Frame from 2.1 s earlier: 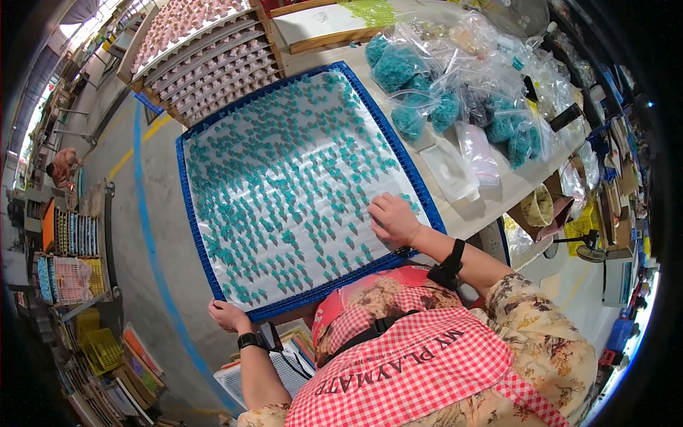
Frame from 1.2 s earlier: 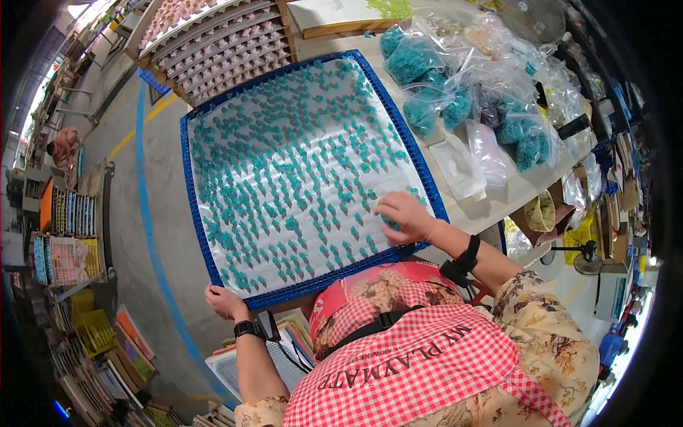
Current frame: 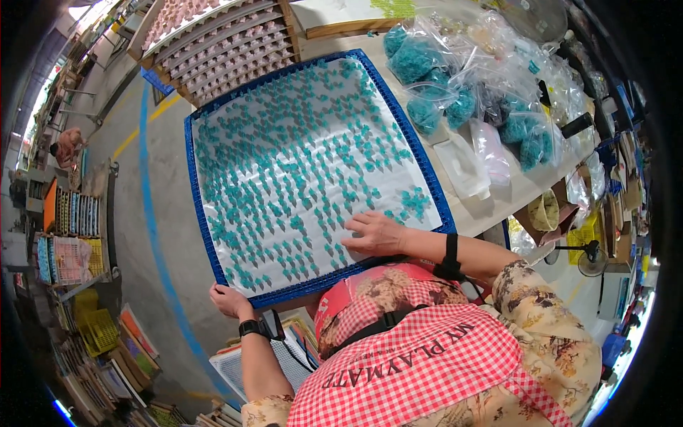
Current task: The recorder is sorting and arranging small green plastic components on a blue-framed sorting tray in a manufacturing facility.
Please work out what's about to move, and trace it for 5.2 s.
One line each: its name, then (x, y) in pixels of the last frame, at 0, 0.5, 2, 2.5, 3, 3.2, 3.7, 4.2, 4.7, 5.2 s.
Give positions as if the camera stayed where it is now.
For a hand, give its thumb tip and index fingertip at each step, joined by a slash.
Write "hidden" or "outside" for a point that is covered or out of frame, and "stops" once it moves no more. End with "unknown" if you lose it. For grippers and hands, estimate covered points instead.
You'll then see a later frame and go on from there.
small teal plastic pieces: hidden hidden hidden (347, 197) (347, 197) (350, 199) (349, 215) (345, 221) (378, 216) (378, 216)
right hand: (354, 247)/(350, 240) (375, 246)/(374, 238) (361, 215)/(359, 193) (370, 203)/(363, 189) (360, 206)/(356, 188) (351, 207)/(346, 188) (349, 219)/(338, 201) (350, 224)/(341, 213) (348, 259)/(339, 241) (337, 265)/(327, 248)

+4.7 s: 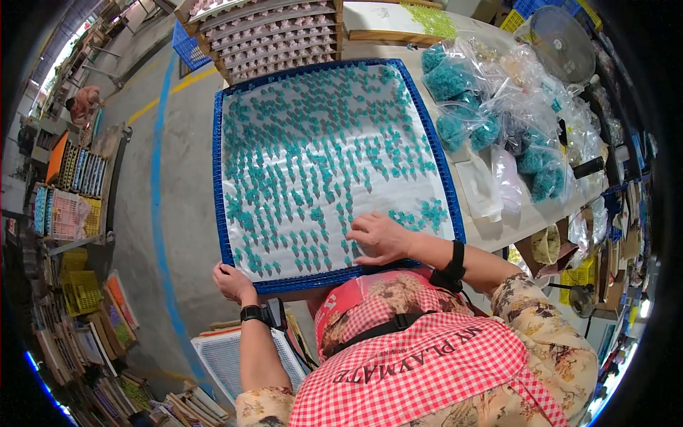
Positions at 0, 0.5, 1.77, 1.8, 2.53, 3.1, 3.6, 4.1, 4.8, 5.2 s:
small teal plastic pieces: hidden hidden (429, 166) (429, 166) (429, 166) (429, 166) (431, 175) (424, 179) (427, 193) (427, 193)
small teal plastic pieces: hidden hidden hidden hidden hidden hidden hidden hidden (419, 147) (425, 159)
right hand: (360, 258)/(355, 239) (348, 263)/(341, 244) (357, 232)/(357, 220) (357, 230)/(356, 217) (342, 218)/(338, 205) (392, 208)/(387, 194) (425, 177)/(426, 162) (420, 179)/(418, 167) (416, 148)/(417, 137) (420, 160)/(419, 152)

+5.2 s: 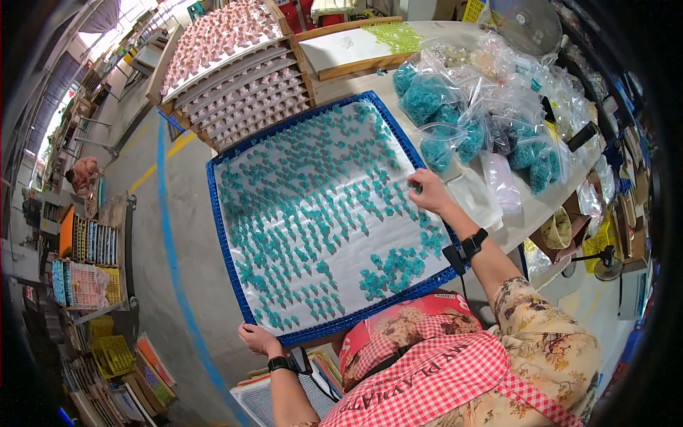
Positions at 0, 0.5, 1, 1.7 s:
small teal plastic pieces: (415, 187) (412, 201) hidden hidden
right hand: (411, 189)/(408, 181) (407, 204)/(405, 195) (396, 213)/(395, 205) (394, 198)/(385, 189)

